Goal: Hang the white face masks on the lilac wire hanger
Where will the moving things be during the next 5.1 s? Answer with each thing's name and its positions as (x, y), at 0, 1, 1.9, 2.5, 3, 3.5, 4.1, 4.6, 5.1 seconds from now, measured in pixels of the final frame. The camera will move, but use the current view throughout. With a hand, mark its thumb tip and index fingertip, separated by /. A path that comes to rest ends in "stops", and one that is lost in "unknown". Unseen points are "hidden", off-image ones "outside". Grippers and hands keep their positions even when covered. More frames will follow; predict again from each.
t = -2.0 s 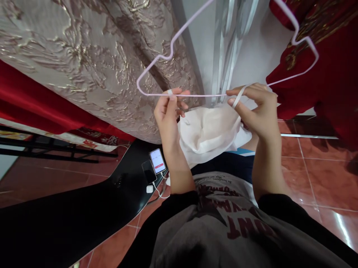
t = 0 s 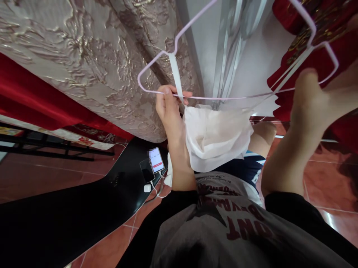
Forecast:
lilac wire hanger: (243, 54) (237, 55) (236, 53) (245, 53) (244, 53) (243, 51) stops
white fabric mask with loop straps: hidden (206, 128) (217, 136) (231, 138) (202, 132) (213, 136) (229, 130) (233, 127) (218, 133)
left hand: (162, 79)/(175, 94) (162, 84)/(168, 85) (164, 80)/(175, 94) (170, 86)/(181, 98) (133, 95)/(127, 89) (168, 52)/(163, 64) (158, 86)/(170, 92) (159, 86)/(169, 94) (161, 87)/(172, 95)

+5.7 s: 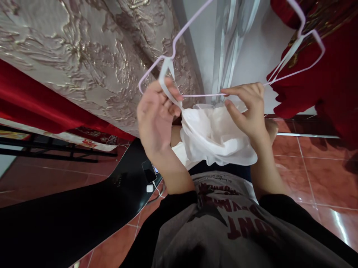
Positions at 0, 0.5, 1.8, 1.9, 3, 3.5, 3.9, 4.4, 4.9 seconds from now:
lilac wire hanger: (236, 52) (227, 51) (238, 51) (243, 52) (235, 53) (229, 49) (234, 51) (240, 51) (225, 52)
white fabric mask with loop straps: (216, 134) (205, 129) (231, 132) (229, 136) (212, 134) (224, 130) (219, 133) (212, 132) (201, 128)
left hand: (154, 82)/(168, 83) (154, 86)/(161, 84) (163, 85)/(170, 93) (165, 84)/(174, 94) (146, 65)/(148, 71) (162, 81)/(174, 93) (161, 81)/(177, 94) (170, 87)/(181, 97) (147, 86)/(152, 84)
right hand: (224, 102)/(218, 96) (222, 106)/(218, 92) (315, 45)/(269, 63) (274, 50)/(240, 70) (224, 105)/(227, 102) (316, 75)/(339, 58) (280, 44)/(280, 41) (225, 100)/(220, 97) (218, 109)/(212, 97)

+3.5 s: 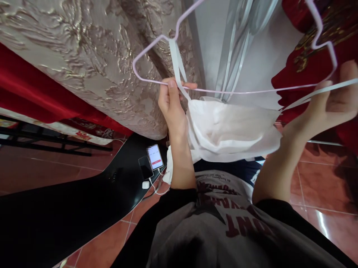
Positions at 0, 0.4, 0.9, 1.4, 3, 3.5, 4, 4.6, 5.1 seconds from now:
lilac wire hanger: (242, 46) (246, 49) (252, 50) (238, 49) (247, 53) (250, 53) (253, 52) (254, 50) (250, 53)
white fabric mask with loop straps: (229, 130) (223, 133) (218, 132) (204, 127) (216, 136) (211, 135) (219, 134) (242, 130) (225, 133)
left hand: (168, 74)/(180, 88) (167, 75)/(182, 90) (178, 81)/(188, 93) (152, 79)/(157, 78) (178, 83)/(187, 88) (164, 62)/(160, 46) (166, 75)/(169, 80) (179, 75)/(182, 87) (179, 78)/(180, 87)
right hand: (325, 80)/(351, 64) (294, 45)/(293, 42) (232, 99)/(226, 96) (224, 108)/(219, 95) (250, 100)/(254, 84) unknown

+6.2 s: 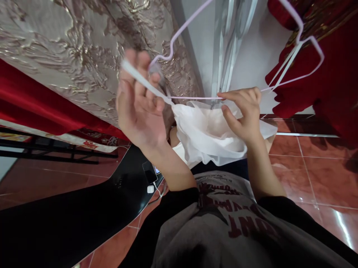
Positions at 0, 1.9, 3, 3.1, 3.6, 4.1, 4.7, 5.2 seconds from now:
lilac wire hanger: (235, 52) (239, 56) (234, 56) (234, 56) (229, 55) (230, 54) (231, 54) (223, 54)
white fabric mask with loop straps: (211, 132) (234, 136) (217, 134) (217, 133) (228, 129) (213, 135) (215, 136) (207, 130)
left hand: (122, 78)/(131, 60) (170, 88)/(176, 96) (167, 67)/(169, 62) (149, 65)/(149, 59) (154, 87)/(167, 97) (155, 89)/(169, 98) (136, 77)/(167, 85) (158, 83)/(171, 88)
right hand: (222, 107)/(215, 98) (245, 93)/(238, 86) (234, 104)/(231, 102) (233, 104)/(230, 102) (333, 80)/outside (273, 67)/(283, 30) (226, 104)/(219, 100) (219, 112)/(212, 99)

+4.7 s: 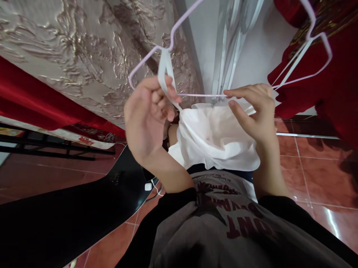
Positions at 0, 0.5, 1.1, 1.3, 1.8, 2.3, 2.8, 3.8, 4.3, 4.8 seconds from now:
lilac wire hanger: (237, 49) (229, 49) (229, 48) (229, 48) (228, 48) (231, 50) (230, 49) (237, 50) stops
white fabric mask with loop straps: (217, 136) (209, 129) (217, 134) (218, 134) (217, 136) (230, 126) (211, 133) (215, 134) (229, 128) (221, 128)
left hand: (135, 68)/(168, 80) (158, 78)/(172, 83) (157, 77)/(174, 88) (157, 77)/(173, 88) (155, 80)/(171, 89) (161, 77)/(173, 90) (158, 99)/(158, 90) (140, 54)/(150, 64) (153, 82)/(167, 89) (159, 84)/(174, 92)
right hand: (229, 103)/(222, 97) (221, 110)/(214, 97) (265, 96)/(271, 93) (261, 97)/(261, 99) (266, 96)/(260, 107) outside (238, 100)/(239, 90) (235, 108)/(235, 99) (341, 83)/(343, 67) unknown

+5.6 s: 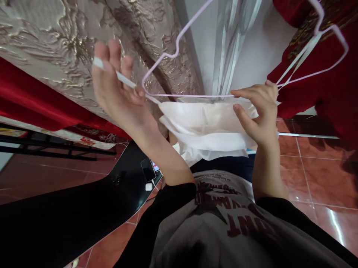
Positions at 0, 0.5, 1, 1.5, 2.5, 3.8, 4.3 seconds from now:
lilac wire hanger: (246, 49) (227, 48) (229, 47) (235, 47) (237, 48) (241, 49) (235, 51)
white fabric mask with loop straps: (207, 128) (216, 132) (217, 133) (230, 127) (215, 134) hidden (212, 135)
left hand: (103, 68)/(106, 49) (161, 79)/(176, 90) (161, 80)/(177, 93) (166, 82)/(179, 95) (165, 46)/(172, 61) (161, 83)/(178, 91) (167, 88)/(182, 101)
right hand: (234, 105)/(226, 97) (268, 97)/(278, 75) (283, 74)/(280, 79) unknown

